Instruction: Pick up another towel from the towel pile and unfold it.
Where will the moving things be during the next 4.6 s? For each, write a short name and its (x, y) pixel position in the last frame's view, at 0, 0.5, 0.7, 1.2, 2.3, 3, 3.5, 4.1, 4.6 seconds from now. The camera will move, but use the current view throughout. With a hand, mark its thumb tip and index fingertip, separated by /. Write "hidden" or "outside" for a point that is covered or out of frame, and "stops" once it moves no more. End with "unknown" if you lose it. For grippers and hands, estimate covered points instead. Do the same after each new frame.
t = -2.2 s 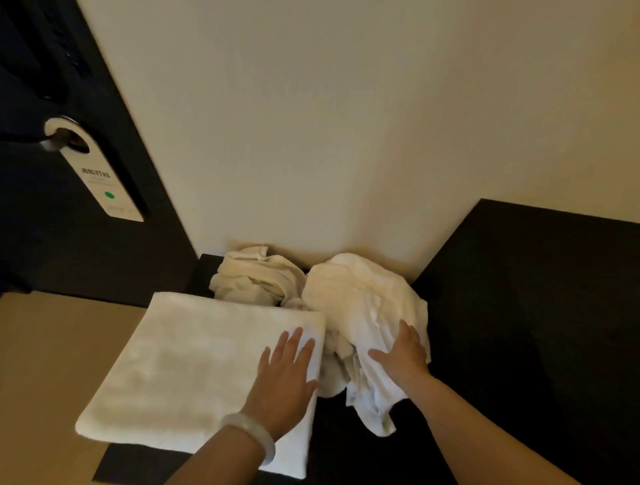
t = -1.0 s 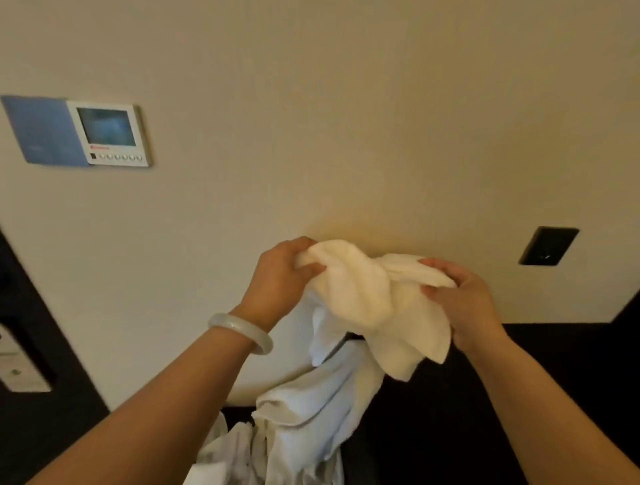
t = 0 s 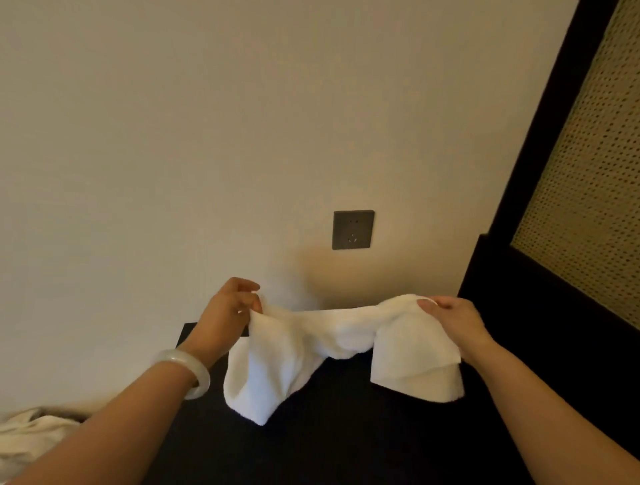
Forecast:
white hand towel: (342, 335) (337, 346) (347, 345) (345, 406) (361, 404) (336, 271) (300, 267) (306, 244) (308, 232)
left hand: (241, 315)/(259, 315) (278, 375)/(257, 373) (304, 362)/(315, 358) (328, 364)/(339, 369) (318, 346)/(326, 330) (227, 208)/(228, 213) (171, 158)/(176, 160) (166, 161)/(172, 158) (138, 127)/(156, 129)
right hand: (418, 303)/(418, 306) (443, 370)/(460, 359) (424, 340)/(427, 347) (357, 364)/(346, 359) (434, 423)/(440, 424) (447, 240)/(448, 234) (414, 195)/(417, 189) (424, 175)/(425, 169) (425, 148)/(432, 151)

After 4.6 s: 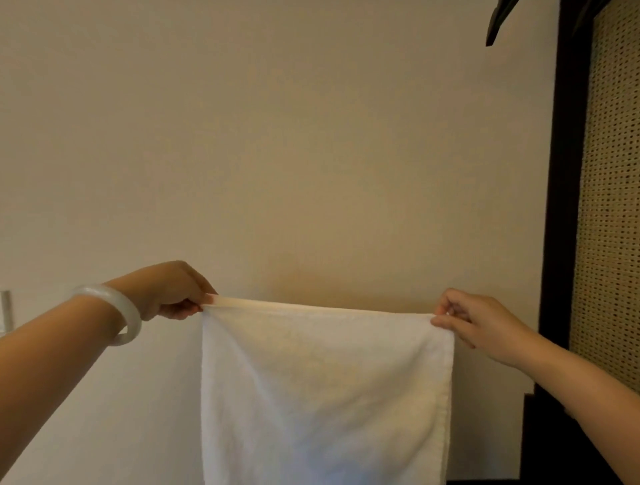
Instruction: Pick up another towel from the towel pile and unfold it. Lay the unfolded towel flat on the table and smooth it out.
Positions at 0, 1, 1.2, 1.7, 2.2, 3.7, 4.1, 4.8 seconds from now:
white hand towel: (326, 400) (332, 438) outside outside outside outside stops
left hand: (202, 305)/(214, 305) (210, 447)/(207, 463) outside outside outside outside outside outside
right hand: (430, 321)/(437, 324) (459, 448)/(457, 446) outside outside outside outside outside outside

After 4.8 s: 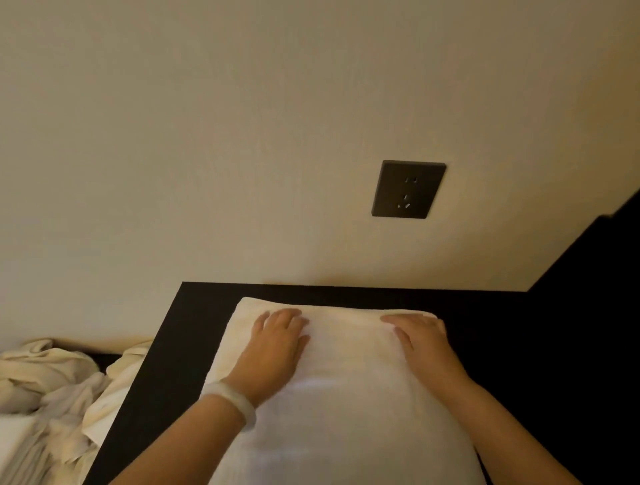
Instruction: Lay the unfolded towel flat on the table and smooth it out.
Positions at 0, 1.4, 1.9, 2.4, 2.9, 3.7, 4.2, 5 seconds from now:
left hand: (308, 332)/(312, 314) (315, 337)/(310, 302) (323, 341)/(314, 305) (318, 358)/(309, 318) (329, 392)/(331, 350) (216, 446)/(204, 396) outside/(256, 478) outside
right hand: (394, 328)/(381, 317) (323, 340)/(328, 306) (350, 346)/(361, 309) (335, 346)/(345, 310) (340, 383)/(345, 343) (440, 447)/(464, 403) outside/(423, 457) outside

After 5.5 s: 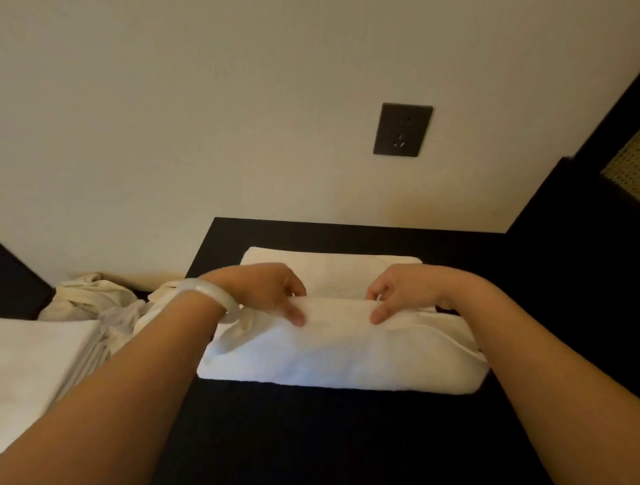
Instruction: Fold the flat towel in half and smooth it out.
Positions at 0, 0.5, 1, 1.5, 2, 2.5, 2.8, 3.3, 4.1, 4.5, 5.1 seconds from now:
white hand towel: (340, 330) (340, 325) (335, 320) (333, 305) (328, 291) stops
left hand: (304, 323)/(304, 317) (267, 274)/(264, 263) (260, 251)/(256, 260) (254, 245)/(251, 252) (308, 262)/(301, 239) (355, 277)/(355, 254) (354, 277)/(355, 253) (353, 277)/(354, 253) (268, 264)/(260, 241) (242, 299)/(235, 297) (245, 306)/(237, 273)
right hand: (366, 318)/(365, 315) (393, 280)/(401, 288) (396, 262)/(401, 264) (401, 255)/(401, 255) (401, 251)/(421, 242) (388, 265)/(398, 242) (374, 289)/(384, 261) (389, 294)/(402, 269) (282, 273)/(283, 248) (238, 276)/(240, 250) (240, 270)/(245, 246)

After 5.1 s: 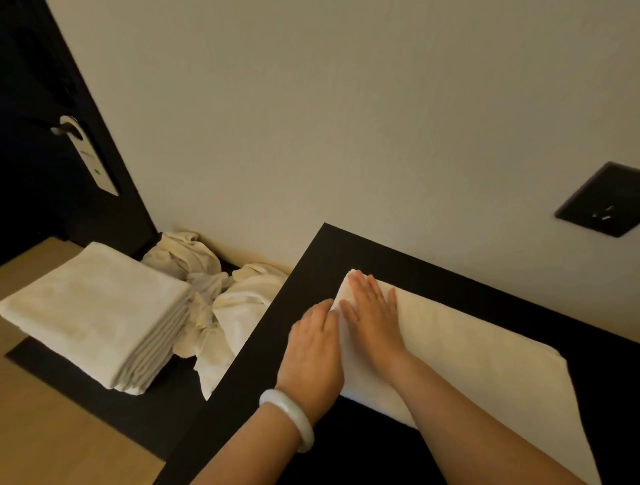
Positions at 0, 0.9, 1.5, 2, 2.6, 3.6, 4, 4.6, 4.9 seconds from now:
white hand towel: (450, 375) (450, 375) (450, 375) (455, 380) (299, 393) (24, 328) (53, 289) (94, 297) (99, 301)
left hand: (344, 345)/(344, 303) (376, 337)/(377, 300) (387, 310)/(368, 273) (350, 315)/(321, 293) (197, 324)/(202, 324) outside (18, 241)/(21, 238) (36, 272)/(51, 260) (33, 284)/(51, 264)
right hand: (344, 297)/(354, 270) (510, 389)/(526, 357) (511, 349)/(522, 325) (551, 400)/(567, 408) (387, 341)/(393, 331) (121, 313)/(141, 306) (131, 294)/(138, 294) (150, 318)/(178, 320) (147, 325)/(178, 330)

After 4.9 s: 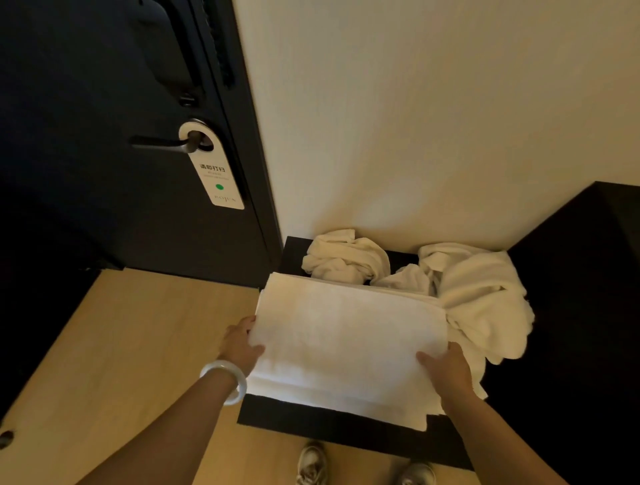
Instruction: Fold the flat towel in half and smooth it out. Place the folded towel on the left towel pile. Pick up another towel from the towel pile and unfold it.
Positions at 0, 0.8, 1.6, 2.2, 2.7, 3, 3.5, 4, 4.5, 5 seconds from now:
white hand towel: (348, 342) (346, 327) stops
large white towel: (480, 300) (480, 300) (480, 296) outside outside outside outside outside outside outside
left hand: (262, 346)/(256, 316) (363, 353)/(352, 306) (477, 272)/(468, 261) outside outside outside outside outside outside outside
right hand: (417, 352)/(442, 345) (403, 339)/(428, 303) (501, 280)/(511, 272) outside outside outside outside outside outside outside

